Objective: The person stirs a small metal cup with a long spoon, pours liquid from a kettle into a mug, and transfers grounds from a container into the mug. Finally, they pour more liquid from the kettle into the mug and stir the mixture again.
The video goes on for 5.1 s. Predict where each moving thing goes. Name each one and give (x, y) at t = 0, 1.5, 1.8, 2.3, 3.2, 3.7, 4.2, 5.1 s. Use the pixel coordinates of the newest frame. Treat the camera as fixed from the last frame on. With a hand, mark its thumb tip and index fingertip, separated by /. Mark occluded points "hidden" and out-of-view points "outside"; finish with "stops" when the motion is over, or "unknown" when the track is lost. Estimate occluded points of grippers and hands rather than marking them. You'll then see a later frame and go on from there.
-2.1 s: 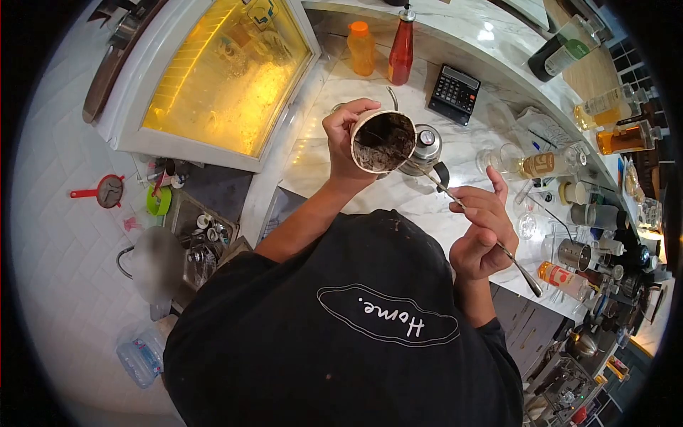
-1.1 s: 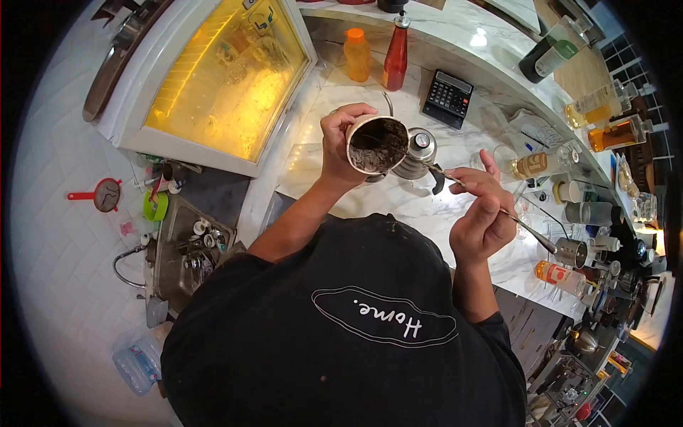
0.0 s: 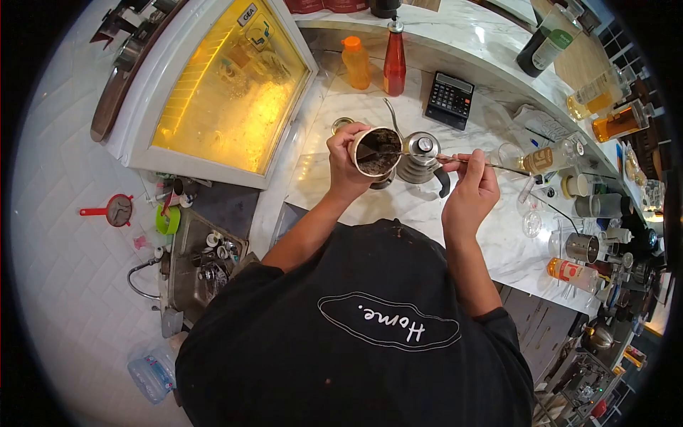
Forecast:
white paper cup of coffee grounds: (376, 152) (329, 155) (338, 158) (360, 164) (368, 168) (369, 166) (381, 169) (371, 176)
long twisted metal bar spoon: (448, 159) (449, 178) (463, 173) (423, 188) (429, 195) (438, 191) (453, 182) (448, 200)
left hand: (393, 159)/(355, 135) (343, 166)/(313, 144) (351, 169)/(322, 143) (370, 172)/(342, 141) (371, 171)/(353, 145) (373, 169)/(355, 144) (385, 174)/(367, 146) (387, 187)/(358, 147)
right hand: (478, 152)/(459, 153) (468, 177)/(452, 173) (520, 194)/(497, 183) (450, 193)/(433, 188) (447, 196)/(433, 197) (462, 191)/(444, 186) (483, 181)/(462, 179) (472, 201)/(454, 200)

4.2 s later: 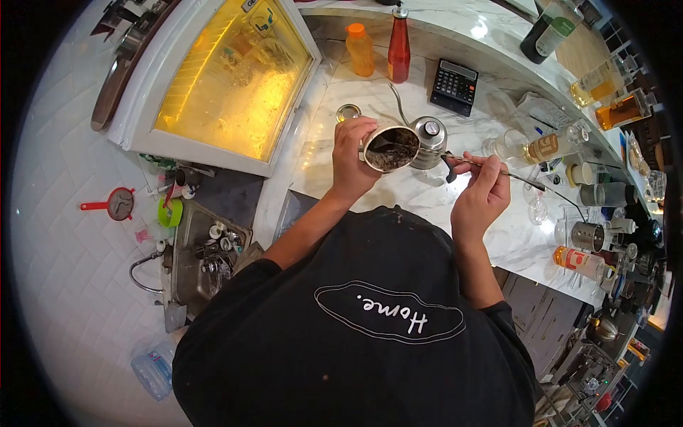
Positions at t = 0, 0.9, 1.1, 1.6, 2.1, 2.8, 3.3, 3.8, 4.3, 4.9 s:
white paper cup of coffee grounds: (390, 149) (379, 156) (379, 158) (380, 150) (383, 142) (338, 155) (334, 158) (334, 157) (354, 150) (343, 141)
long twisted metal bar spoon: (463, 161) (461, 176) (461, 176) (463, 175) (454, 149) (459, 157) (443, 165) (435, 169) (426, 182) (377, 158)
left hand: (393, 155)/(375, 126) (396, 168)/(367, 126) (395, 168)/(367, 128) (402, 158)/(361, 121) (400, 150)/(358, 124) (355, 166)/(320, 146) (348, 166)/(317, 149) (348, 169)/(319, 142) (368, 166)/(339, 130) (364, 157)/(328, 114)
right hand: (493, 159)/(472, 158) (486, 176)/(467, 176) (484, 176)/(467, 174) (490, 173)/(469, 171) (491, 143)/(468, 146) (504, 162)/(487, 162) (469, 169)/(455, 167) (461, 174)/(447, 171) (486, 213)/(466, 193) (392, 162)/(383, 164)

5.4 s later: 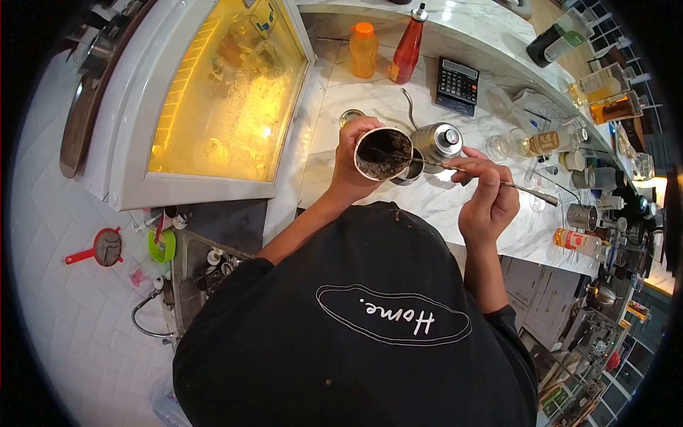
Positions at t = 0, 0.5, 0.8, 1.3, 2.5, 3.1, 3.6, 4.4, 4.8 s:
white paper cup of coffee grounds: (383, 154) (381, 148) (367, 142) (370, 143) (371, 149) (378, 151) (395, 155) (399, 168) (406, 170)
long twisted metal bar spoon: (465, 171) (461, 172) (455, 155) (473, 147) (477, 181) (497, 178) (487, 185) (495, 191) (497, 183)
left hand: (402, 165)/(371, 125) (398, 160)/(364, 120) (392, 146)/(341, 122) (392, 148)/(345, 125) (387, 162)/(356, 134) (392, 164)/(363, 133) (416, 172)/(374, 130) (418, 177)/(395, 137) (420, 181)/(407, 141)
right hand: (490, 170)/(466, 168) (484, 166)/(462, 162) (475, 147)/(456, 146) (517, 144)/(490, 145) (500, 187)/(481, 184) (545, 199)/(528, 188) (533, 197)/(512, 188) (520, 197)/(500, 187) (527, 181)/(503, 179)

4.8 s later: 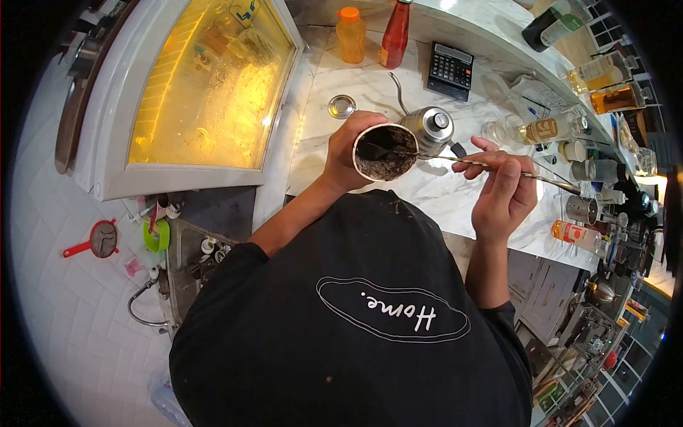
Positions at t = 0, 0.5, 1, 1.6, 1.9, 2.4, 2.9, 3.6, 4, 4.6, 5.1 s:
white paper cup of coffee grounds: (385, 153) (378, 145) (377, 142) (375, 146) (386, 151) (391, 149) (394, 156) (385, 137) (386, 137) (371, 131) (358, 137)
long twisted metal bar spoon: (479, 164) (472, 175) (472, 173) (473, 182) (492, 181) (500, 179) (500, 179) (482, 170) (473, 159) (487, 178) (474, 185)
left hand: (402, 165)/(384, 122) (399, 156)/(367, 114) (401, 152)/(365, 109) (401, 162)/(372, 113) (405, 165)/(391, 120) (400, 159)/(400, 118) (405, 164)/(402, 122) (406, 147)/(376, 104) (401, 139)/(371, 107) (383, 149)/(360, 107) (367, 146)/(348, 114)
right hand: (513, 163)/(488, 161) (505, 177)/(479, 171) (504, 182)/(481, 171) (502, 194)/(479, 181) (528, 200)/(498, 182) (531, 195)/(508, 180) (535, 189)/(507, 176) (520, 177)/(492, 167) (515, 165)/(490, 160) (539, 199)/(521, 192) (509, 205)/(492, 195)

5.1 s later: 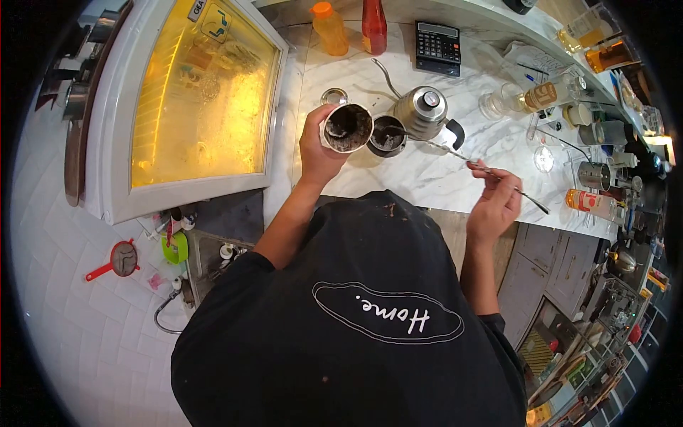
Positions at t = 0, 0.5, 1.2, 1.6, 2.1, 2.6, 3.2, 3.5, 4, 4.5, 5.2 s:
white paper cup of coffee grounds: (347, 128) (328, 151) (331, 160) (330, 164) (339, 153) (341, 140) (348, 144) (349, 141) (367, 144) (376, 143) (385, 148)
long twisted metal bar spoon: (470, 161) (453, 175) (457, 158) (457, 148) (461, 133) (463, 124) (476, 123) (478, 125) (474, 139) (473, 156) (474, 159)
left hand: (358, 136)/(333, 107) (342, 158)/(313, 132) (346, 168)/(315, 143) (346, 172)/(313, 149) (357, 161)/(322, 139) (360, 150)/(325, 129) (367, 152)/(331, 130) (368, 150)/(333, 128) (379, 153)/(348, 126) (390, 157)/(361, 119) (398, 162)/(373, 120)
right hand: (509, 178)/(490, 169) (481, 187)/(461, 176) (496, 165)/(480, 161) (489, 148)/(476, 148) (487, 127)/(470, 127) (485, 115)/(468, 118) (528, 120)/(510, 118) (527, 124)/(512, 122) (523, 137)/(503, 137) (504, 157)/(484, 152) (499, 160)/(480, 160)

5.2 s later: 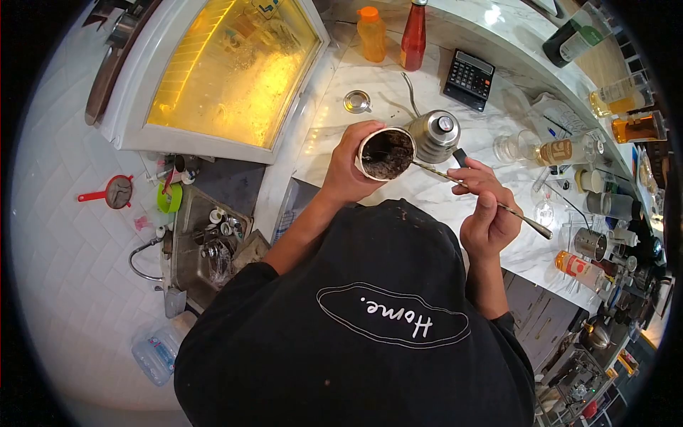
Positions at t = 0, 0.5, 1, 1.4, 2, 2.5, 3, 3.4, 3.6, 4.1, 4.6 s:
white paper cup of coffee grounds: (385, 155) (382, 160) (380, 161) (382, 164) (378, 157) (369, 147) (363, 144) (335, 147) (337, 147) (343, 148) (352, 148)
long twisted metal bar spoon: (461, 183) (463, 190) (469, 186) (479, 178) (476, 169) (466, 162) (457, 153) (473, 160) (467, 161) (465, 165) (491, 172)
left hand: (394, 171)/(381, 126) (395, 175)/(377, 132) (394, 175)/(374, 130) (396, 178)/(379, 133) (393, 164)/(361, 126) (384, 148)/(340, 129) (370, 151)/(341, 125) (347, 160)/(316, 137) (352, 159)/(320, 136) (355, 160)/(323, 136) (364, 157)/(336, 132)
right hand: (485, 189)/(468, 186) (486, 191)/(466, 190) (498, 190)/(476, 185) (510, 176)/(483, 169) (506, 162)/(483, 161) (496, 153)/(469, 156) (509, 151)/(491, 154) (512, 167)/(496, 165) (496, 165)/(481, 162) (495, 169)/(478, 166) (539, 185)/(519, 178)

